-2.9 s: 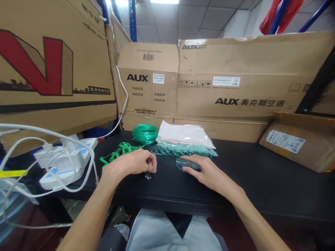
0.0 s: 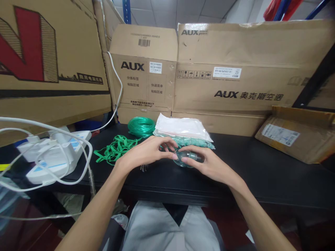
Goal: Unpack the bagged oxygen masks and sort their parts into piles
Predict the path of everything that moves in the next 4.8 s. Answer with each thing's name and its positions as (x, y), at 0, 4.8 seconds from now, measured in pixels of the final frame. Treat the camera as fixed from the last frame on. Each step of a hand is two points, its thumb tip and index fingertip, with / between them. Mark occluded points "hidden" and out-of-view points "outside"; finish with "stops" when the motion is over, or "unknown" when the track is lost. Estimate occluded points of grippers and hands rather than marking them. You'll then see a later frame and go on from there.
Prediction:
clear green oxygen mask: (185, 158) (181, 148)
left hand: (179, 158)/(179, 150) (180, 142)/(175, 150)

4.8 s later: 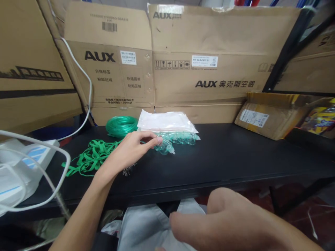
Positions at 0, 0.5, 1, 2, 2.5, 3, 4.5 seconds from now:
clear green oxygen mask: (164, 145) (169, 140) (171, 142) (174, 144) stops
small metal nose clip: hidden (165, 135) (170, 136) (170, 138) stops
left hand: (163, 139)/(158, 148) (165, 137)/(163, 143) (167, 139)/(168, 142) (168, 142)/(169, 139) (169, 141)/(170, 138) (170, 142)/(169, 142) (171, 140)/(171, 141)

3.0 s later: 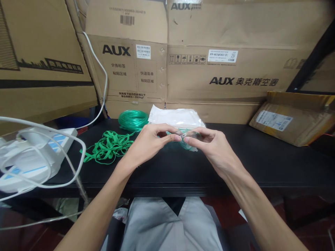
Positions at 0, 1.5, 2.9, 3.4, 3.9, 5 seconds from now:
clear green oxygen mask: (188, 139) (188, 139) (187, 138) (184, 139) (181, 141) (183, 136)
small metal nose clip: (183, 136) (184, 136) (187, 136) (186, 135) (184, 136) (181, 126)
left hand: (183, 137)/(182, 138) (184, 136)/(184, 136) (189, 140)/(184, 139) (188, 138)/(186, 138) (188, 140)/(186, 139) (182, 128)/(184, 134)
right hand: (184, 140)/(184, 137) (186, 140)/(187, 140) (188, 141)/(189, 138) (188, 139)/(190, 138) (186, 139)/(189, 140) (192, 129)/(188, 125)

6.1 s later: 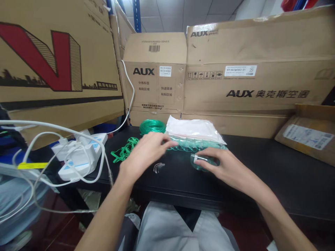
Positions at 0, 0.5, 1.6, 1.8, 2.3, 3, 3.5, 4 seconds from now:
green elastic strap: hidden hidden (175, 123) (192, 128) (189, 162) (189, 162) (189, 162) (201, 172)
left hand: (176, 143)/(172, 148) (148, 145)/(147, 148) (153, 124)/(154, 122) (159, 121)/(161, 120) (178, 122)/(181, 122) (187, 135)/(189, 138) (182, 156)/(187, 157) (183, 177)/(183, 175)
right hand: (197, 160)/(195, 158) (196, 156)/(193, 152) (183, 92)/(187, 99) (193, 105)/(197, 112) (115, 214)/(124, 181) (190, 155)/(190, 153) (208, 177)/(205, 179) (209, 171)/(201, 169)

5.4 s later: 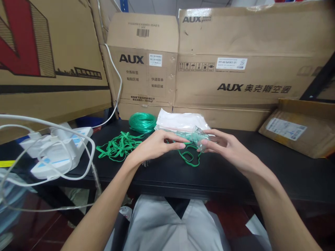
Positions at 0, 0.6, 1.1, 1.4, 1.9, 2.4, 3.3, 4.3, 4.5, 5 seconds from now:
left hand: (187, 146)/(189, 142) (188, 148)/(193, 145) (187, 148)/(193, 144) (187, 148)/(192, 144) (187, 148)/(192, 144) (187, 149)/(192, 146) (188, 148)/(192, 144) (192, 145)/(193, 144) stops
right hand: (202, 142)/(198, 133) (203, 142)/(195, 133) (203, 144)/(194, 133) (202, 145)/(192, 136) (202, 145)/(193, 137) (202, 145)/(194, 141) (203, 144)/(192, 138) (203, 144)/(191, 136) (202, 143)/(191, 136) (198, 144)/(190, 132)

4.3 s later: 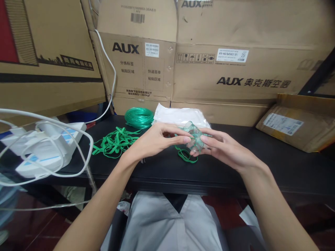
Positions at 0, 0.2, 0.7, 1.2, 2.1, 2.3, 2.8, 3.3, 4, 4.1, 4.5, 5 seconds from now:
clear green oxygen mask: (194, 138) (194, 137) (193, 138) (193, 141) (194, 142) (194, 142) (195, 144) (197, 148) (210, 139) (210, 139) (205, 136) (208, 132)
green elastic strap: (186, 154) (186, 155) (186, 155) (187, 154) (187, 153) (185, 152) (184, 154) (183, 155) (196, 159) (197, 159) (190, 145) (190, 143)
left hand: (191, 140)/(192, 139) (191, 140)/(192, 139) (193, 141)/(192, 141) (195, 138)/(194, 143) (190, 134)/(192, 143) (190, 133)/(191, 143) (194, 138)/(189, 149) (185, 131)/(181, 141) (183, 155)/(192, 154) (186, 154)/(192, 154) (185, 141)/(186, 142) (180, 144)/(184, 145)
right hand: (202, 140)/(190, 131) (201, 138)/(189, 131) (197, 139)/(189, 127) (197, 137)/(195, 138) (214, 128)/(213, 130) (217, 126)/(218, 128) (192, 145)/(189, 137) (190, 149)/(192, 148) (214, 140)/(203, 134) (216, 139)/(205, 133) (209, 144)/(201, 132) (207, 143)/(205, 127)

